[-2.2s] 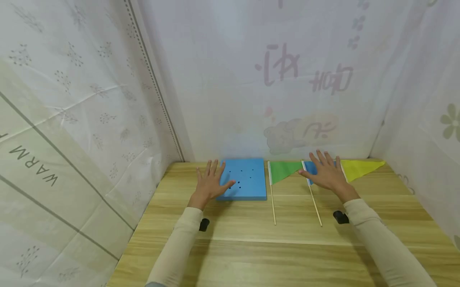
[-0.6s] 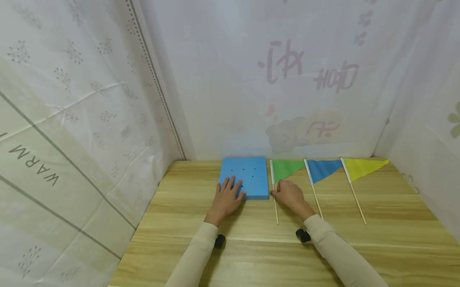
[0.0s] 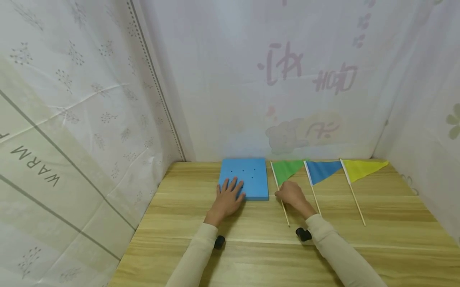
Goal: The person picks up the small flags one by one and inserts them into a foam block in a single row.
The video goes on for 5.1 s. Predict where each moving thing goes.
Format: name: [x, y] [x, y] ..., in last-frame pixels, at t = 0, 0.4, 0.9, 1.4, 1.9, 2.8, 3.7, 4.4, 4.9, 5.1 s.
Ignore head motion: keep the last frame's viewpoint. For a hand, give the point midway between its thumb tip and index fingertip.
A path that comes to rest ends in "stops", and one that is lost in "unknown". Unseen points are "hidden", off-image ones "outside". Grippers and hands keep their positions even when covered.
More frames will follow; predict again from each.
green pennant flag: [283, 170] [285, 168] [286, 163] [282, 155] [279, 143] [267, 128] [250, 125] [238, 123] [230, 126] [228, 126]
right hand: [276, 197] [277, 194] [276, 188] [275, 183] [271, 176] [260, 161] [241, 153] [230, 150] [222, 150] [220, 150]

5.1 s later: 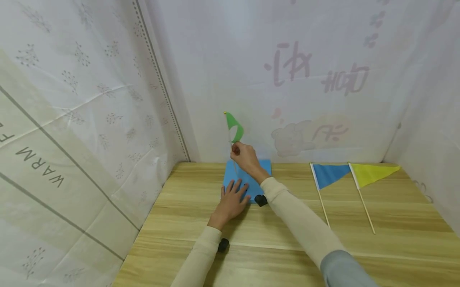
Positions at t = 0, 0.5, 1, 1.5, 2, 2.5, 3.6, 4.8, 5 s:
right hand: [225, 152] [225, 153] [225, 156] [225, 155] [237, 154] [261, 151] [310, 166] [322, 204] [321, 204]

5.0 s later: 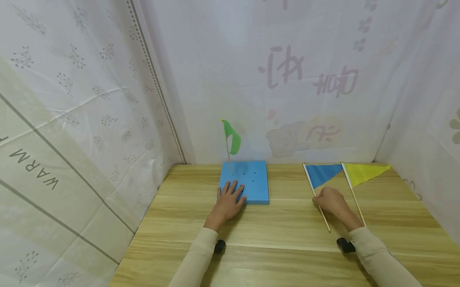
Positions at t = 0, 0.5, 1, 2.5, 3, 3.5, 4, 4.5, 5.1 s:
blue pennant flag: [318, 175] [321, 174] [321, 173] [314, 138] [310, 132] [301, 132] [287, 127] [272, 123] [257, 126]
right hand: [315, 203] [314, 203] [313, 202] [304, 180] [298, 172] [288, 165] [275, 158] [261, 152] [250, 150]

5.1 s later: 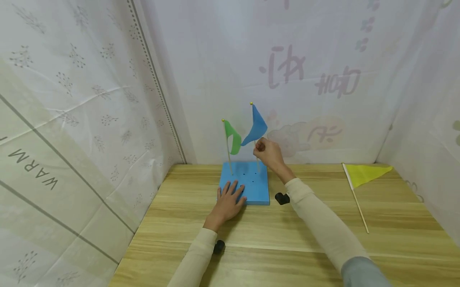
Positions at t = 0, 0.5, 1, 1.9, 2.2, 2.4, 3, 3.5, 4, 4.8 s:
blue pennant flag: [257, 126] [251, 126] [245, 129] [245, 131] stops
right hand: [250, 150] [243, 151] [238, 155] [236, 157] [236, 159] [236, 160] [242, 158] [270, 157] [305, 158] [345, 171]

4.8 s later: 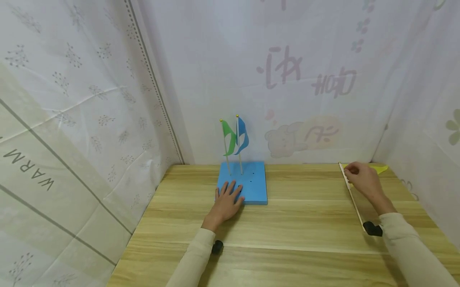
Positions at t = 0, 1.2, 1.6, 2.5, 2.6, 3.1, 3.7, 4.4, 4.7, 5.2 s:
yellow pennant flag: [377, 169] [359, 174] [360, 173] [350, 166] [349, 164] [341, 157] [343, 143] [341, 132] [338, 129] [330, 126]
right hand: [341, 171] [354, 202] [354, 204] [344, 195] [342, 193] [338, 184] [335, 178] [328, 169] [323, 165] [313, 159]

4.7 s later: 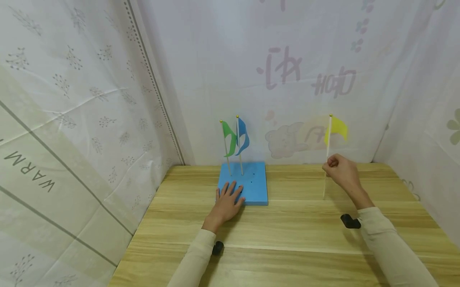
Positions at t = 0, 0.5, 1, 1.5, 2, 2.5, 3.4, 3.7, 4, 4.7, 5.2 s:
yellow pennant flag: [336, 129] [327, 126] [318, 122] [308, 123] [298, 124] [286, 124] [265, 121] [258, 121] [254, 125] [256, 132] [256, 133]
right hand: [324, 165] [313, 159] [305, 155] [295, 152] [285, 151] [276, 152] [255, 148] [249, 150] [245, 152] [247, 158] [247, 157]

